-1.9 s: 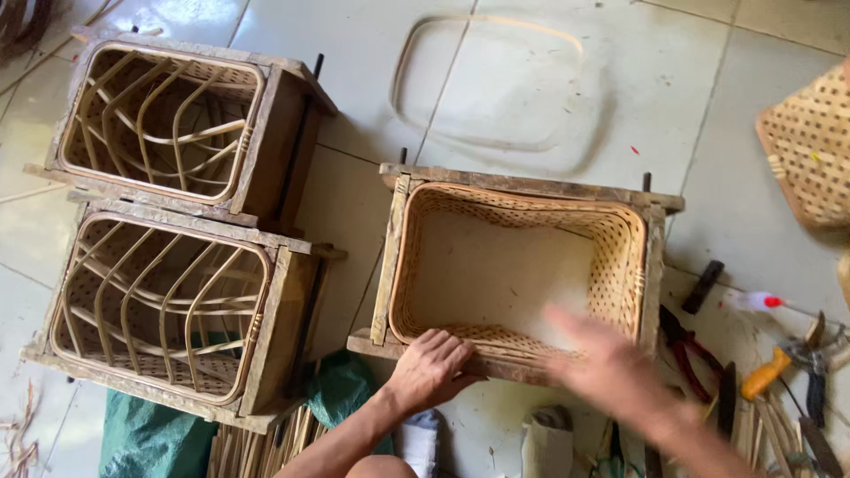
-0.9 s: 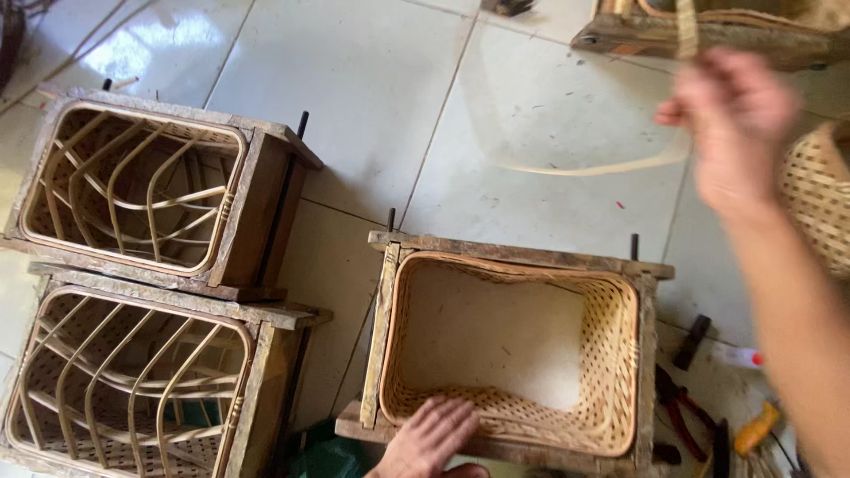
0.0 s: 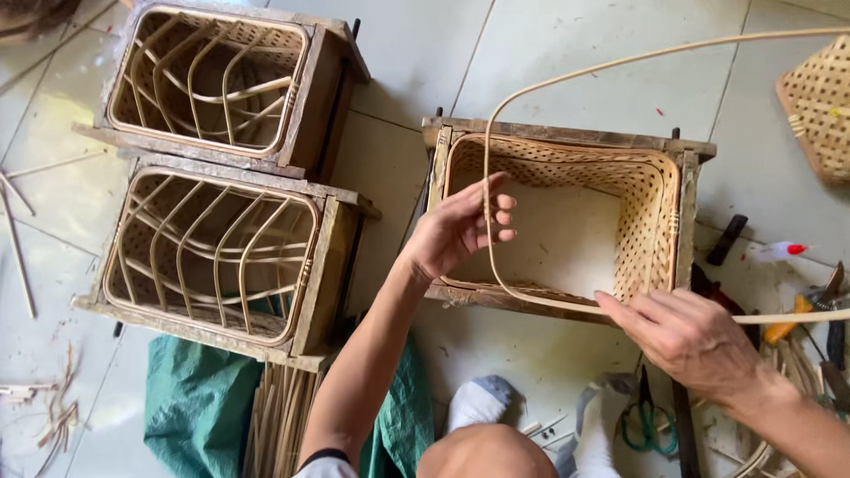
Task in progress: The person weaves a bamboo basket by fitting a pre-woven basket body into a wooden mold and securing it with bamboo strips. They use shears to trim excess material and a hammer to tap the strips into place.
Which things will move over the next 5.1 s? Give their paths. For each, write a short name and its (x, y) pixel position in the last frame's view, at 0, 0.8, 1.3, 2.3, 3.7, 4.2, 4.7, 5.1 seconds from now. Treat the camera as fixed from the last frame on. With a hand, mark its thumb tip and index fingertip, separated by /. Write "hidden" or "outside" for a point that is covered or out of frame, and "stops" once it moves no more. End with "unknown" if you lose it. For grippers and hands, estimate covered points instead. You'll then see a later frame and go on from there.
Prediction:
bent bamboo rim strip: (584, 173) (607, 107) (580, 113) (598, 118) (577, 160) (610, 180) (619, 184) (611, 191)
wooden mold with unbraced woven basket: (560, 219) (560, 219) (560, 219) (549, 213) (522, 245) (559, 264) stops
left hand: (477, 196)/(503, 179) (474, 276)/(475, 250) (461, 299)/(451, 266) (453, 293)/(454, 262) (432, 332)/(434, 302) (455, 344)/(451, 311) (453, 218)/(443, 170) (453, 192)/(437, 165)
right hand: (636, 326)/(603, 294) (544, 291)/(531, 275) (522, 294)/(509, 282) (679, 233)/(698, 248) (642, 284)/(654, 292) (530, 190)/(548, 179) (530, 189)/(552, 188) (527, 190)/(543, 190)

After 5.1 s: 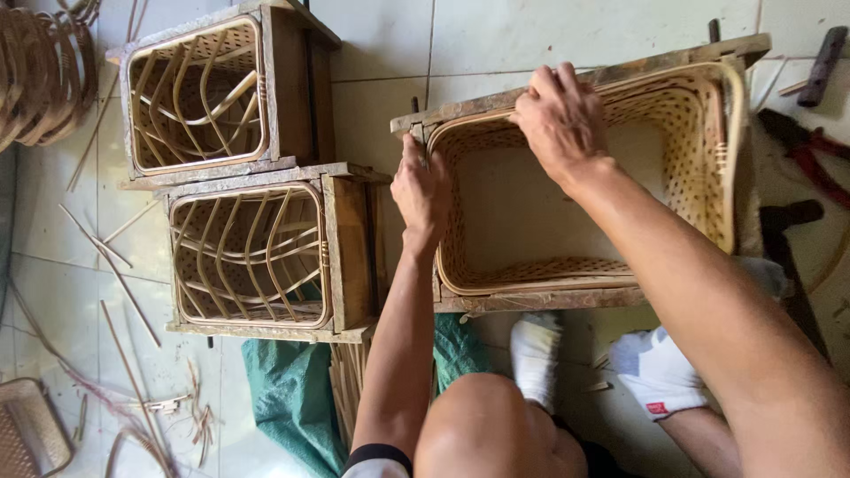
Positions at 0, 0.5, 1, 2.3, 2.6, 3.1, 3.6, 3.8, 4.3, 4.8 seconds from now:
bent bamboo rim strip: (611, 88) (568, 86) (589, 93) (572, 126) (572, 129) (543, 117) (553, 135) (557, 136) (559, 136) (550, 140)
wooden mold with unbraced woven basket: (580, 186) (547, 184) (553, 191) (546, 200) (536, 200) (548, 190) (553, 205) (554, 213) (548, 212) (529, 220)
left hand: (429, 154)/(403, 131) (521, 117)/(535, 69) (553, 113)/(564, 101) (577, 146)/(554, 81) (579, 137)/(537, 83) (555, 127)/(517, 76) (544, 149)/(524, 101) (558, 142)/(528, 98) (567, 137)/(531, 106) (550, 150)/(533, 93)
right hand: (512, 121)/(530, 116) (676, 107)/(706, 106) (685, 114)/(697, 119) (749, 289)/(767, 248) (677, 301)/(660, 254) (547, 307)/(533, 277) (539, 297)/(535, 281) (544, 310)/(533, 297) (540, 336)/(517, 283) (558, 183)/(548, 189)

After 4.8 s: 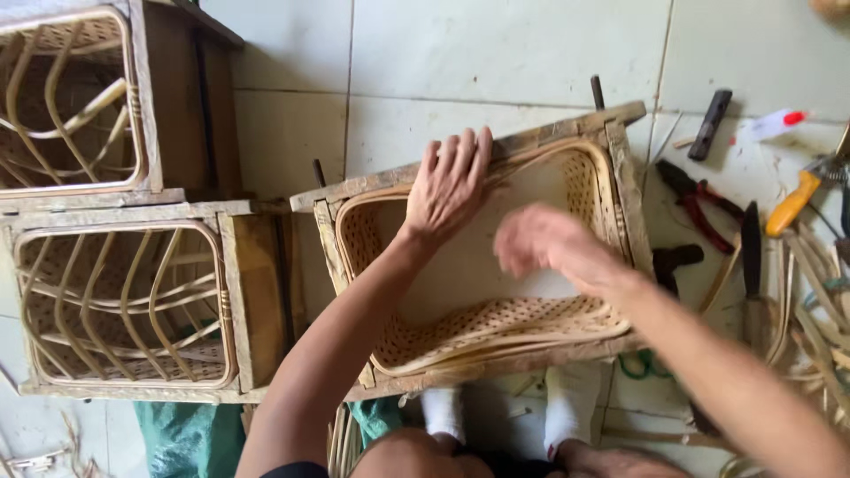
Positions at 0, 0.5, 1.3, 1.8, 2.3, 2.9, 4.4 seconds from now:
bent bamboo rim strip: (502, 175) (508, 168) (498, 154) (505, 155) (487, 170) (484, 171) (495, 152)
wooden mold with unbraced woven basket: (481, 255) (491, 242) (497, 240) (508, 239) (510, 245) (507, 236) (499, 227)
left hand: (503, 184)/(483, 124) (480, 191)/(473, 194) (492, 163)/(465, 120) (504, 155)/(481, 116) (377, 276)/(327, 257) (369, 265)/(348, 242) (509, 157)/(466, 119)
right hand: (509, 238)/(499, 235) (595, 129)/(575, 138) (489, 352)/(493, 339) (494, 327)/(484, 320) (454, 175)/(440, 200) (438, 170)/(428, 186) (458, 343)/(451, 320)

